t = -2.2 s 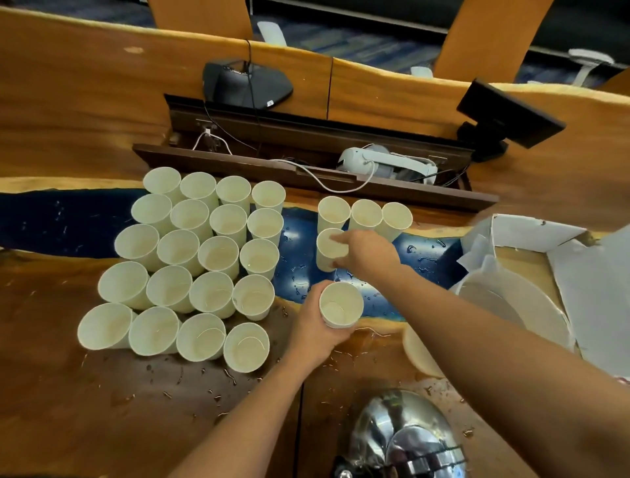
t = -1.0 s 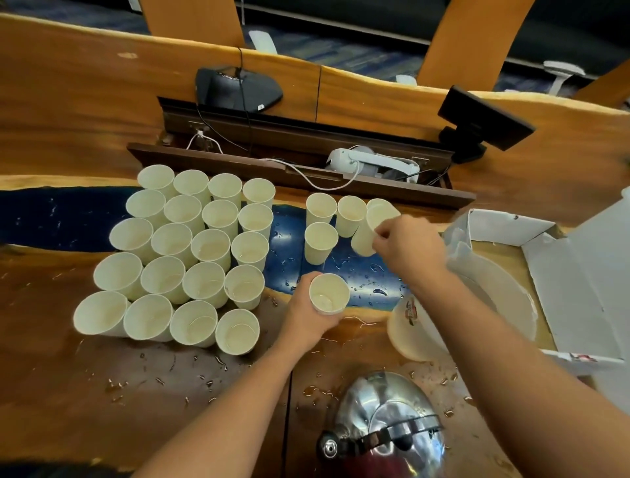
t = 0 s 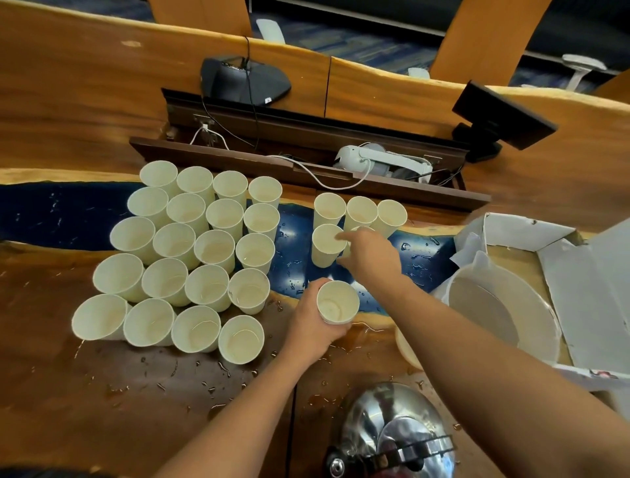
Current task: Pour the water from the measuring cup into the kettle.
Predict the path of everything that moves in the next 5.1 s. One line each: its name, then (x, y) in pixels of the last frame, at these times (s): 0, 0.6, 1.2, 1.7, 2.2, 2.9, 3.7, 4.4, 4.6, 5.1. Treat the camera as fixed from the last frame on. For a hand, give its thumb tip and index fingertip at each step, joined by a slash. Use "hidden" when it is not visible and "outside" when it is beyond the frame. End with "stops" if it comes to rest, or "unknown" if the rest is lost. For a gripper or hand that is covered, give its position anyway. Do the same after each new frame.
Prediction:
stack of white paper cups: (337, 306) (338, 307) (336, 318) (349, 309) (341, 310) (340, 309) (342, 317) (340, 323) stops
white paper cup: hidden hidden (336, 290) (355, 286) (405, 241) (388, 259) (392, 253) stops
stainless steel kettle: (396, 441) (396, 441) (396, 441) (396, 441) (396, 441) (396, 441) (396, 441) (396, 441) (396, 441) (400, 455)
translucent plastic measuring jug: (489, 313) (489, 313) (489, 313) (489, 313) (489, 313) (489, 313) (489, 313) (489, 313) (491, 336) (498, 349)
left hand: (356, 323)/(333, 280) (354, 330)/(336, 287) (365, 317)/(338, 286) (378, 325)/(352, 280) (361, 332)/(342, 290) (358, 330)/(340, 288) (361, 345)/(343, 294) (440, 461)/(428, 408) (424, 432)/(427, 414) (432, 465)/(417, 423)
right hand: (343, 258)/(339, 234) (349, 229)/(350, 236) (350, 297)/(341, 300) (359, 308)/(359, 299) (414, 252)/(421, 243) (397, 261)/(399, 244) (398, 240)/(404, 218) (541, 353)/(579, 342) (530, 371)/(499, 377) (521, 372)/(481, 400)

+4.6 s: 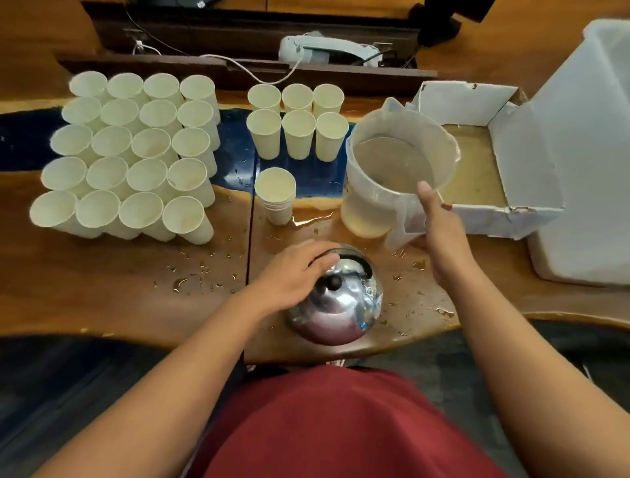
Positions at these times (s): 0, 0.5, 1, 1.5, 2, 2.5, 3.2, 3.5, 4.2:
stainless steel kettle: (335, 297) (336, 294) (333, 292) (335, 281) (334, 281) (334, 284) stops
steel kettle lid with black knob: (334, 283) (334, 283) (334, 283) (340, 270) (340, 271) (346, 267) (314, 287) (306, 288) (301, 293)
translucent plastic measuring jug: (396, 169) (396, 175) (396, 184) (444, 221) (467, 279) (458, 305) (445, 307) (445, 314) (436, 309)
left hand: (334, 253)/(343, 246) (343, 278)/(335, 254) (339, 293)/(322, 274) (353, 268)/(332, 259) (343, 253)/(333, 258) (351, 248)/(339, 251) (325, 269)/(313, 235) (317, 271)/(306, 237) (313, 275)/(305, 237)
right hand: (420, 185)/(405, 206) (409, 184)/(382, 220) (413, 193)/(404, 208) (485, 240)/(468, 239) (530, 300)/(508, 317) (530, 330)/(510, 349) (512, 313)/(485, 320) (504, 305)/(480, 305) (465, 281)/(461, 286)

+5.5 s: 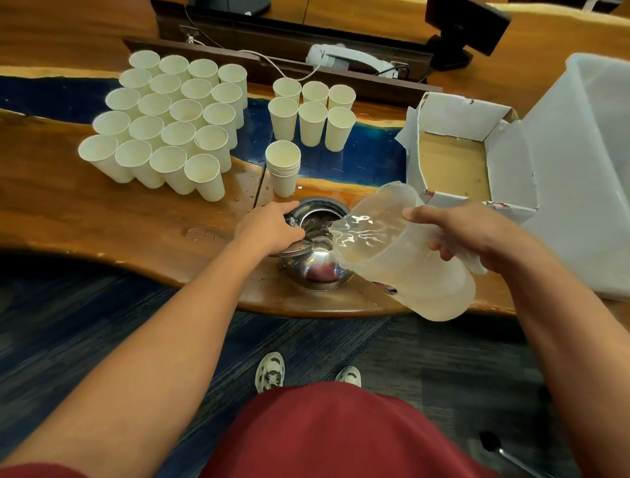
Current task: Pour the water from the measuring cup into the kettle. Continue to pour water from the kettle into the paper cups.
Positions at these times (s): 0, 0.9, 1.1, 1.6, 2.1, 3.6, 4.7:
steel kettle lid with black knob: (291, 247) (293, 248) (293, 248) (292, 249) (304, 241) (319, 227) (322, 231)
translucent plastic measuring jug: (402, 251) (405, 249) (406, 250) (406, 250) (401, 248) (439, 217) (439, 217)
left hand: (301, 227)/(299, 196) (302, 229)/(299, 197) (302, 229)/(299, 197) (300, 229)/(298, 195) (311, 220)/(306, 195) (332, 250)/(332, 227) (323, 246)/(325, 224)
right hand: (405, 207)/(418, 227) (399, 203)/(416, 223) (397, 202)/(416, 224) (398, 202)/(417, 223) (428, 214)/(428, 228) (476, 183)/(477, 172) (336, 232)/(340, 209)

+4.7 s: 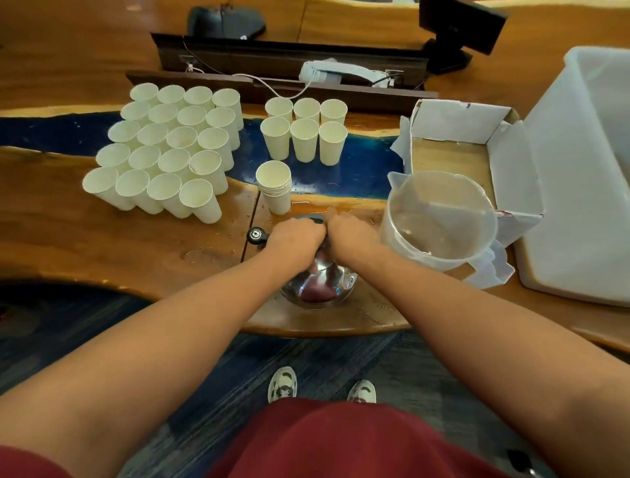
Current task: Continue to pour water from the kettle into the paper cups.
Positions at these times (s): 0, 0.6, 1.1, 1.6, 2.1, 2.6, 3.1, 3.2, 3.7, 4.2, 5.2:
stainless steel kettle: (317, 264) (319, 264) (319, 262) (315, 267) (298, 224) (321, 121) (350, 104) (349, 104) (338, 113) (337, 115) (348, 116)
steel kettle lid with black knob: (320, 246) (323, 248) (339, 79) stops
left hand: (313, 265)/(315, 243) (314, 265)/(316, 241) (272, 241)/(277, 214) (251, 244)/(259, 225) (216, 155)/(229, 155) (232, 41)/(243, 21) (285, 39)/(293, 26) (286, 43)/(295, 31) (278, 56)/(284, 46) (275, 63)/(280, 57) (280, 69)/(285, 63)
right hand: (326, 251)/(330, 227) (323, 251)/(325, 216) (288, 212)/(305, 210) (283, 235)/(287, 226) (249, 166)/(256, 160) (267, 17)/(275, 13) (312, 7)/(312, 3) (311, 9)/(311, 6) (291, 20)/(294, 19) (280, 27)/(286, 29) (283, 29)/(287, 31)

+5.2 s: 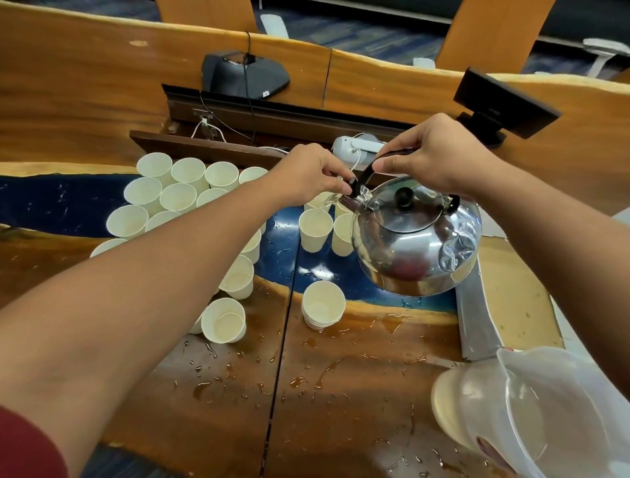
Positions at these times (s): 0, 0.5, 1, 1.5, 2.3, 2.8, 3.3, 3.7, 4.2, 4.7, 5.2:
stainless steel kettle: (415, 234) (409, 236) (426, 236) (449, 248) (455, 250) (454, 252) (461, 250) (483, 256) (491, 260) (496, 262) (488, 264)
left hand: (349, 188)/(354, 178) (350, 184)/(356, 173) (378, 175)/(383, 163) (395, 189)/(400, 181) (395, 195)/(399, 186) (396, 196)/(400, 185) (417, 187)/(419, 180) (435, 191)/(437, 185) (436, 199)/(437, 191) (437, 203)/(439, 198) (438, 201)/(441, 195)
right hand: (372, 160)/(372, 157) (378, 161)/(380, 157) (415, 156)/(414, 152) (428, 172)/(429, 168) (421, 175)/(422, 172) (423, 178)/(423, 177) (449, 169)/(450, 167) (470, 177)/(468, 173) (469, 181)/(468, 178) (468, 186)/(468, 183) (474, 188)/(472, 184)

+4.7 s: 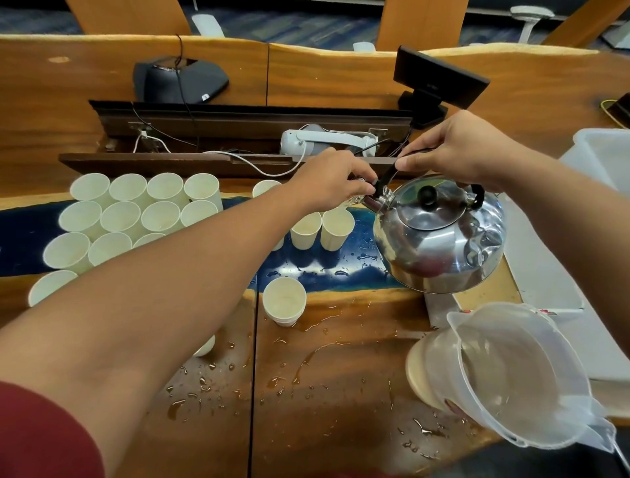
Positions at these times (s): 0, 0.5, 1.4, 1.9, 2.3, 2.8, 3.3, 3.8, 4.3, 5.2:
stack of white paper cups: (285, 302) (285, 302) (285, 302) (285, 302) (285, 302) (285, 302) (275, 302) (263, 302) (268, 303) (265, 320)
white paper cup: hidden hidden hidden hidden hidden hidden (269, 301) (261, 293) (267, 291) (270, 261)
stainless steel kettle: (438, 232) (431, 235) (375, 352) (331, 437) (318, 428) stops
left hand: (374, 184)/(377, 178) (375, 181)/(378, 175) (284, 324)/(283, 298) (265, 434)/(265, 411) (264, 419)/(263, 401) (285, 342)/(245, 286) (286, 330)/(267, 288) (279, 321)/(247, 276) (284, 317)/(254, 280) (273, 346)/(254, 303)
right hand: (395, 162)/(396, 159) (400, 164)/(400, 160) (327, 324)/(330, 303) (284, 447)/(295, 437) (283, 416)/(295, 427) (279, 324)/(274, 302) (267, 328)/(264, 319) (277, 312)/(276, 320) (286, 296)/(276, 297) (276, 272)/(276, 269)

